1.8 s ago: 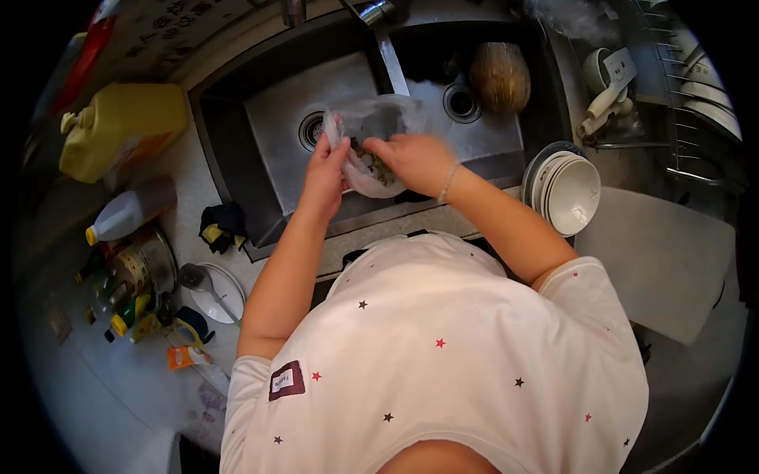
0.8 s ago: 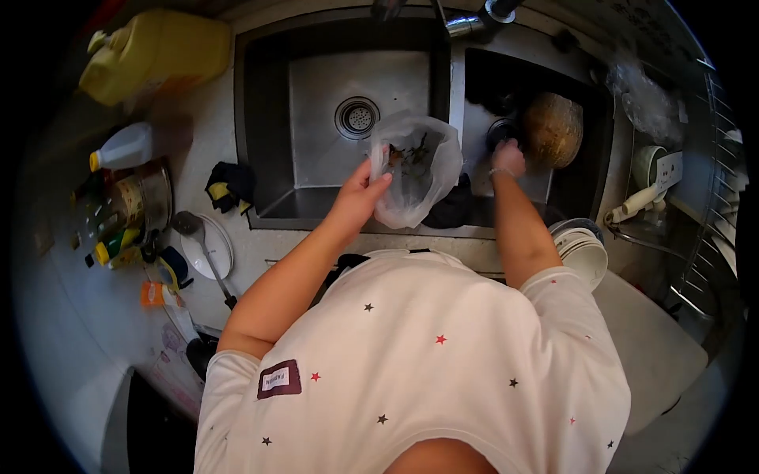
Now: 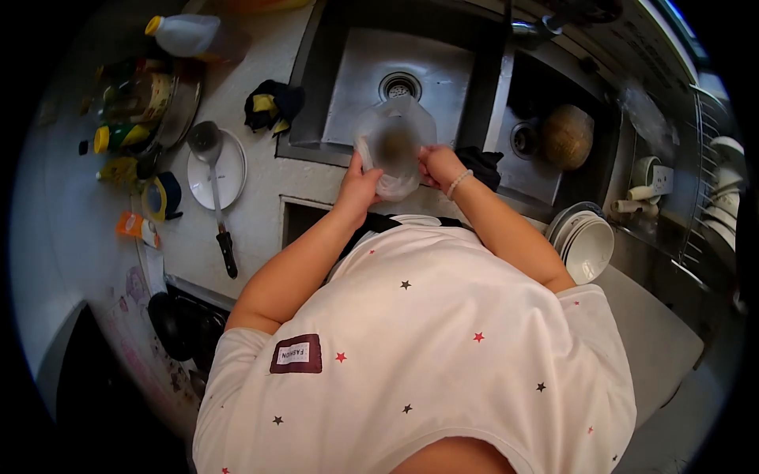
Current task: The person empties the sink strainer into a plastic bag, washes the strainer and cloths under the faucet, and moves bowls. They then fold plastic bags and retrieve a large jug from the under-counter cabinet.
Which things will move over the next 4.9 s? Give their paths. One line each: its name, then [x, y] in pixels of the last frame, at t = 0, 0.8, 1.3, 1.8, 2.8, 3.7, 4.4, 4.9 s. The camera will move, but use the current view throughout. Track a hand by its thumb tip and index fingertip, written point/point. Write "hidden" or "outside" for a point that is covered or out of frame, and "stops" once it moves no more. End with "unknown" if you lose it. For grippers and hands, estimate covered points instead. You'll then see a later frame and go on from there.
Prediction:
translucent plastic bag: [396, 145] [380, 148] [378, 148] [377, 147] [379, 148] [381, 147] [383, 78] [477, 72]
round metal sink strainer: [395, 146] [373, 162] [367, 162] [366, 157] [507, 168] hidden hidden [529, 142]
left hand: [382, 171]/[370, 146] [363, 180]/[351, 157] [363, 186]/[353, 161] [364, 187]/[350, 160] [383, 171]/[372, 141] [372, 167]/[360, 138] [300, 101]/[307, 97] [539, 41]/[538, 7]
right hand: [417, 147]/[415, 163] [387, 148]/[391, 156] [383, 147]/[388, 155] [383, 139]/[389, 147] [513, 159]/[515, 159] [533, 109]/[538, 103] [471, 56]/[461, 45] [600, 67]/[592, 53]

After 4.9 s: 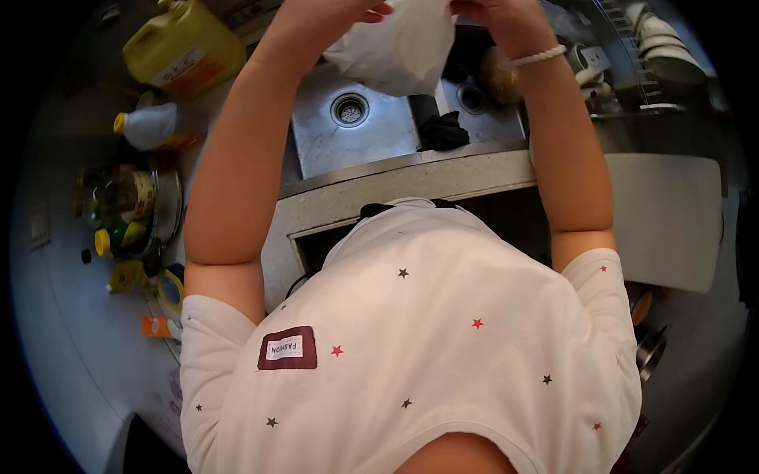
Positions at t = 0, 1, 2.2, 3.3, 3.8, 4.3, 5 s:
translucent plastic bag: [397, 47] [479, 91] [416, 91] stops
black and yellow cloth: [247, 163] [247, 163] [247, 163] [242, 163] [349, 45] [357, 56] [346, 72]
left hand: outside [464, 81]/[458, 67] [348, 50]/[357, 58] [263, 155]/[253, 147] [344, 44]/[338, 39] [342, 19]/[349, 27] [375, 31]/[369, 21]
right hand: outside [478, 123]/[468, 107] [376, 10]/outside [350, 38]/[348, 42] [347, 51]/[345, 33] [357, 45]/[355, 42] [375, 23]/[367, 31]

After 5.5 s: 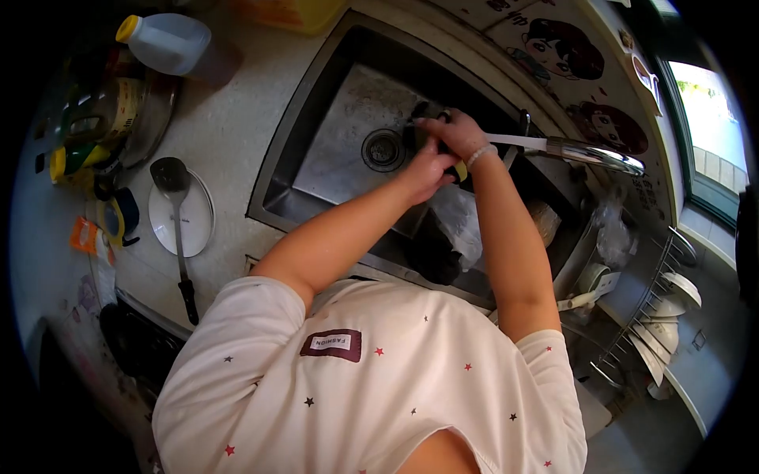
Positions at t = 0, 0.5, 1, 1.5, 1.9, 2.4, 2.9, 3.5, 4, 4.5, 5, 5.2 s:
black and yellow cloth: [436, 145] [438, 135] [455, 135] [446, 140] [452, 184] [417, 207] [385, 253] [411, 235] [431, 222] [557, 314] [615, 164] [613, 187]
left hand: [457, 155]/[448, 124] [440, 128]/[444, 128] [477, 122]/[482, 130] [476, 144]/[474, 136] [456, 157]/[456, 161] [434, 206]/[423, 193] [414, 228]/[434, 229] [400, 214]/[391, 208] [391, 136]/[403, 148] [451, 338]/[471, 280] [652, 164]/[656, 106] [633, 202]/[649, 163]
right hand: [424, 118]/[436, 119] [455, 140]/[458, 131] [494, 168]/[499, 157] [523, 142]/[529, 126] [471, 158]/[451, 156] [438, 187]/[423, 185] [356, 289]/[350, 293] [322, 232]/[318, 220] [493, 269]/[492, 255] [636, 339]/[631, 329] [552, 249]/[544, 232] [507, 247]/[498, 236]

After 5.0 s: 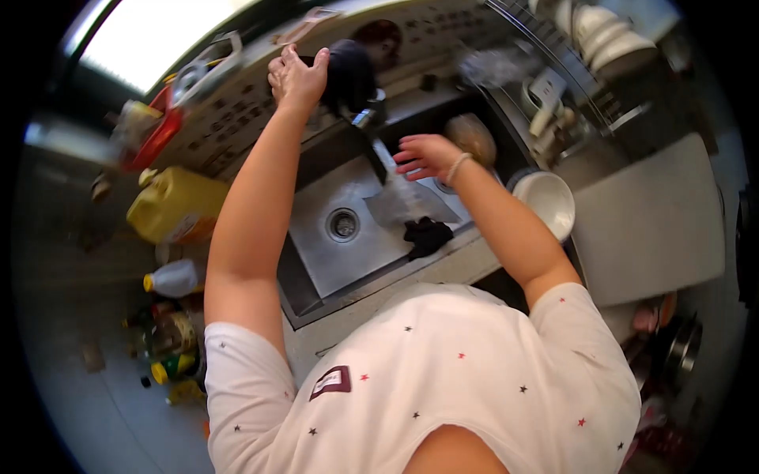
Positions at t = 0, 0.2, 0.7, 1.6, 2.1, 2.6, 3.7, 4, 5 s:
black and yellow cloth: [338, 77] [356, 80] [341, 86] stops
stack of white bowls on a blue patterned dish: [544, 204] [544, 204] [544, 204] [544, 204] [544, 204] [541, 211] [388, 211] [311, 232] [262, 264]
left hand: [325, 52]/[288, 46] [359, 67]/[331, 50] [377, 176]/[370, 155] [358, 291]/[358, 282] [357, 280]/[356, 275] [467, 229]/[466, 218] [371, 227]/[360, 211] [311, 243]/[313, 219] [252, 277]/[244, 278]
right hand: [405, 143]/[401, 143] [405, 179]/[400, 181] [447, 210]/[449, 195] [412, 243]/[398, 226] [474, 253]/[467, 239] [553, 246]/[551, 234] [436, 226]/[412, 184] [346, 258]/[290, 237] [291, 265]/[283, 251]

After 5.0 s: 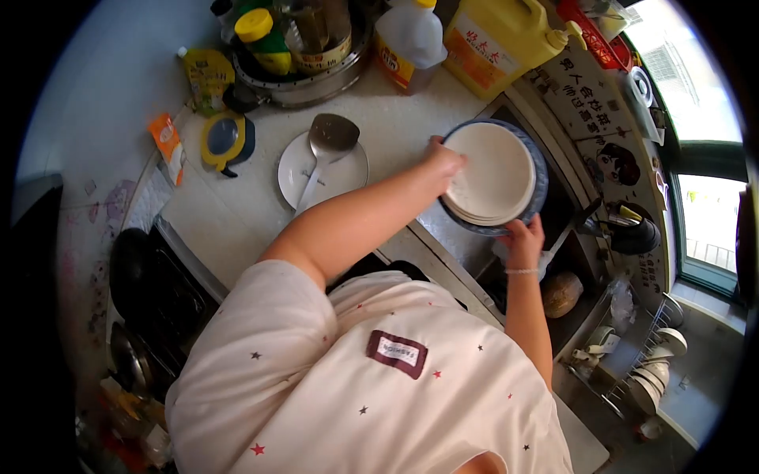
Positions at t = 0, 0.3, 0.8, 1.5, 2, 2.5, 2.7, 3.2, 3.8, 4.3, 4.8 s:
stack of white bowls on a blue patterned dish: [492, 175] [435, 131] [407, 110] [401, 103] [401, 103] [401, 103] [401, 103] [401, 103] [401, 103] [401, 103] hidden
small oil pot with yellow lid: [226, 140] [226, 140] [226, 140] [226, 140] [226, 140] [225, 139] [229, 135] [211, 144] [231, 185] [231, 185] hidden
left hand: [468, 159]/[450, 140] [407, 119]/[403, 104] [377, 100]/[368, 83] [476, 249]/[475, 244] [406, 195]/[406, 184] [237, 159]/[237, 165] [247, 154]/[247, 156] [223, 156]/[226, 153] [441, 189]/[436, 177] [542, 339]/[543, 329] [534, 346]/[530, 341]
right hand: [511, 220]/[517, 204] [456, 176]/[460, 161] [419, 149]/[426, 139] [483, 247]/[482, 232] [494, 280]/[494, 268] [480, 256]/[477, 245] [464, 237]/[461, 227] [464, 260]/[463, 247] [559, 322]/[571, 314] [580, 341]/[580, 327] [518, 410]/[521, 404]

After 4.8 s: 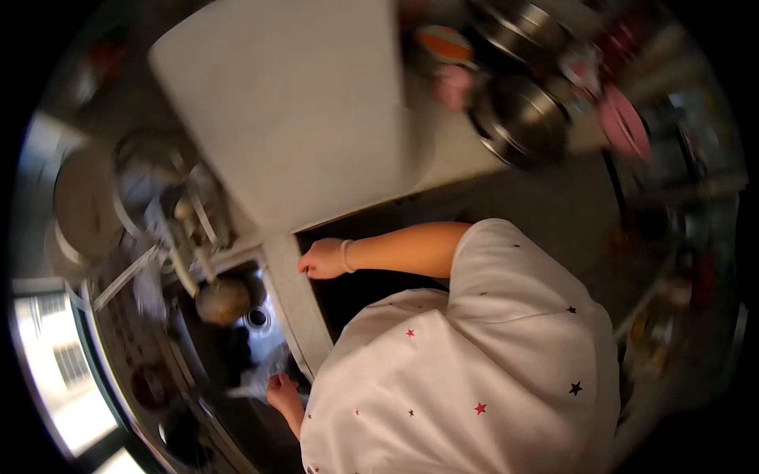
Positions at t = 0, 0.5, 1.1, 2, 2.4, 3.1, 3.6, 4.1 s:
left hand: [280, 371]/[285, 377] [415, 264]/[411, 263] [630, 291]/[629, 287] [665, 230]/[663, 230] [671, 232]/[669, 233] [673, 248]/[672, 249] [668, 243]/[667, 244] [649, 266]/[647, 268]
right hand: [314, 273]/[306, 272] [517, 300]/[512, 293] [636, 296]/[636, 289] [656, 261]/[653, 261] [677, 268]/[676, 269] [689, 335]/[687, 335] [686, 293]/[684, 290] [647, 275]/[642, 278]

